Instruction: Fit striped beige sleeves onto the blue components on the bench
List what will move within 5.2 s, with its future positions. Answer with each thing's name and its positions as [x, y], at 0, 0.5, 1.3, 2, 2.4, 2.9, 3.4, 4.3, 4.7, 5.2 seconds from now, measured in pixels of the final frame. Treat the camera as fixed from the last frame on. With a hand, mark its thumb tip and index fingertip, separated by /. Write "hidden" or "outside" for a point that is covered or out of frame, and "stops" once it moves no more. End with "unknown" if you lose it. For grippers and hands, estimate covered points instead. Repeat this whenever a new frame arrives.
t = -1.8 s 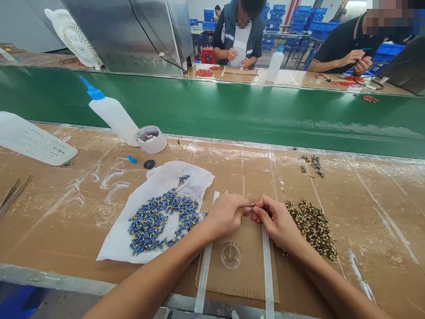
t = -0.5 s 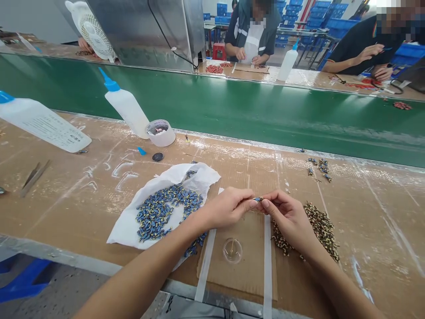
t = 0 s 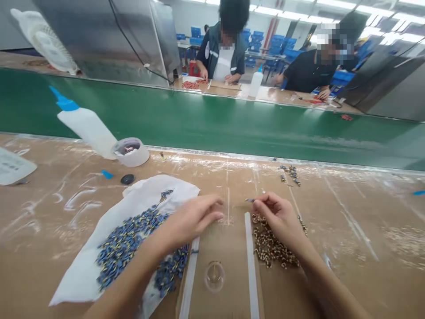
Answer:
blue component with striped sleeve: [250, 200] [299, 186] hidden hidden hidden hidden hidden hidden hidden hidden
thin wooden toothpick: [214, 272] [214, 272] hidden hidden [212, 274] [219, 279] [241, 246] [242, 221] [242, 221] [241, 246]
left hand: [221, 213]/[224, 211] [189, 241]/[191, 236] [199, 221]/[200, 226] [226, 214]/[226, 216] [226, 214]/[229, 217] [228, 215]/[230, 214] [238, 225]/[239, 225] [238, 231]/[241, 229] stops
right hand: [261, 201]/[260, 205] [299, 180]/[299, 186] [296, 178]/[290, 185] [210, 282]/[213, 265] [211, 268]/[213, 265] [224, 275]/[224, 281] [247, 240]/[244, 242] [249, 220]/[248, 217] [249, 221]/[247, 218] [247, 241]/[244, 243]

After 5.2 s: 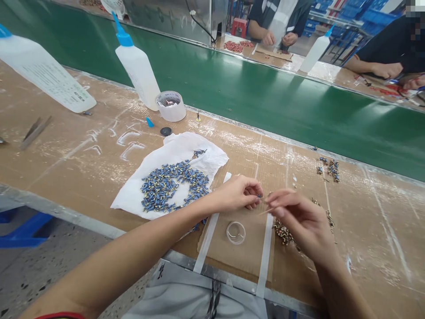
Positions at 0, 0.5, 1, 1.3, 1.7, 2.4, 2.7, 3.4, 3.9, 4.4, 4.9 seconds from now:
thin wooden toothpick: [267, 211] [235, 226] stops
striped beige sleeve: hidden hidden hidden hidden [282, 188] [268, 189] [266, 191] [263, 191] [266, 187] [264, 189] [263, 192]
left hand: [258, 202]/[263, 201] [261, 199]/[262, 199] [261, 198]/[261, 198] [260, 197]/[261, 197] [262, 196]/[265, 196] [261, 190]/[264, 195] [257, 190]/[257, 195] [258, 194]/[256, 199] [258, 190]/[254, 198] [259, 193]/[253, 201] [252, 194]/[252, 201]
right hand: [274, 209]/[271, 210] [262, 215]/[254, 207] [284, 196]/[276, 196] [280, 195]/[275, 196] [284, 190]/[280, 189] [269, 194]/[268, 193] [265, 195]/[265, 198] [264, 194]/[263, 199] [268, 189]/[265, 191] [265, 191]/[263, 196] [265, 195]/[264, 202]

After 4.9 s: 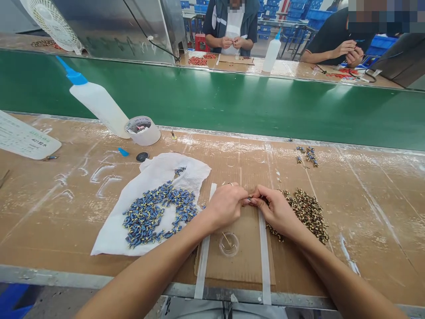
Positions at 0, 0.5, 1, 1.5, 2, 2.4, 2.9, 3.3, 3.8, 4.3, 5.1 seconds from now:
striped beige sleeve: [251, 196] [251, 192] [253, 196] [252, 195] [251, 202] [249, 205] [246, 196] [244, 194] [243, 197] [245, 197] [249, 198]
left hand: [242, 200]/[243, 208] [247, 196]/[245, 207] [252, 201]/[247, 206] [248, 196]/[245, 205] [241, 203]/[242, 212] [238, 207]/[241, 215] [241, 197]/[240, 207] [242, 196]/[240, 205] [239, 197]/[238, 209] [243, 197]/[239, 210] [246, 201]/[245, 210]
right hand: [253, 199]/[254, 205] [256, 198]/[249, 192] [256, 196]/[251, 195] [254, 195]/[252, 196] [253, 203]/[256, 210] [250, 206]/[256, 214] [247, 195]/[248, 202] [246, 195]/[246, 198] [245, 197]/[250, 202] [250, 198]/[247, 197] [253, 202]/[245, 196]

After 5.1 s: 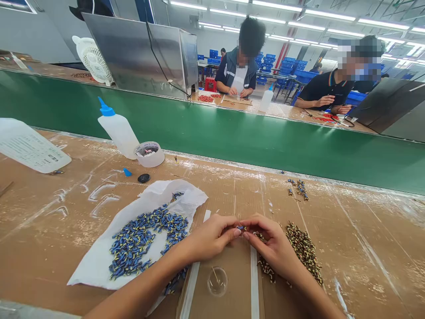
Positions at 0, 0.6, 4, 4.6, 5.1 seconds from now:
left hand: [240, 232]/[239, 241] [240, 231]/[234, 242] [240, 231]/[239, 228] [240, 235]/[237, 231] [240, 234]/[239, 232]
right hand: [246, 233]/[239, 226] [247, 232]/[245, 222] outside [222, 281]/[220, 277] [224, 274]/[226, 282]

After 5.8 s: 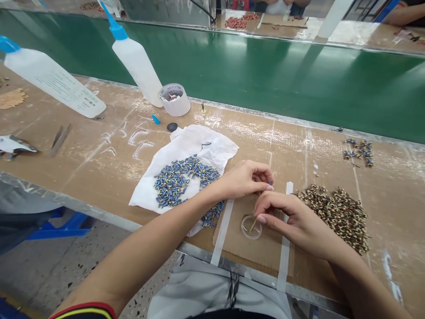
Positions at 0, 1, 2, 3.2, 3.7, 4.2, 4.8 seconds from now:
thin wooden toothpick: [254, 224] [280, 180] [288, 189] hidden hidden [250, 221] [250, 221]
left hand: [272, 190]/[273, 187] [272, 192]/[271, 189] [270, 191]/[270, 188] [264, 182]/[258, 180] [268, 182]/[258, 179] [269, 184]/[262, 182] [272, 182]/[266, 183]
right hand: [260, 217]/[261, 223] [290, 180]/[289, 179] [302, 186]/[299, 185] unknown

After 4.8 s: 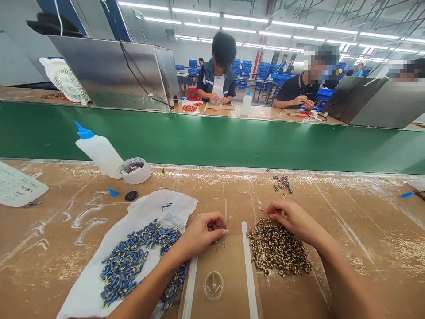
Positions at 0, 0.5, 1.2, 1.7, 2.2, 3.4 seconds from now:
small blue component: hidden [229, 225] [232, 225] [232, 228] [232, 234] [234, 228]
right hand: [273, 213]/[270, 218] [269, 215]/[271, 219] [236, 228]/[237, 226] [236, 231]/[237, 233] [234, 236]/[239, 242] [237, 229]/[237, 229]

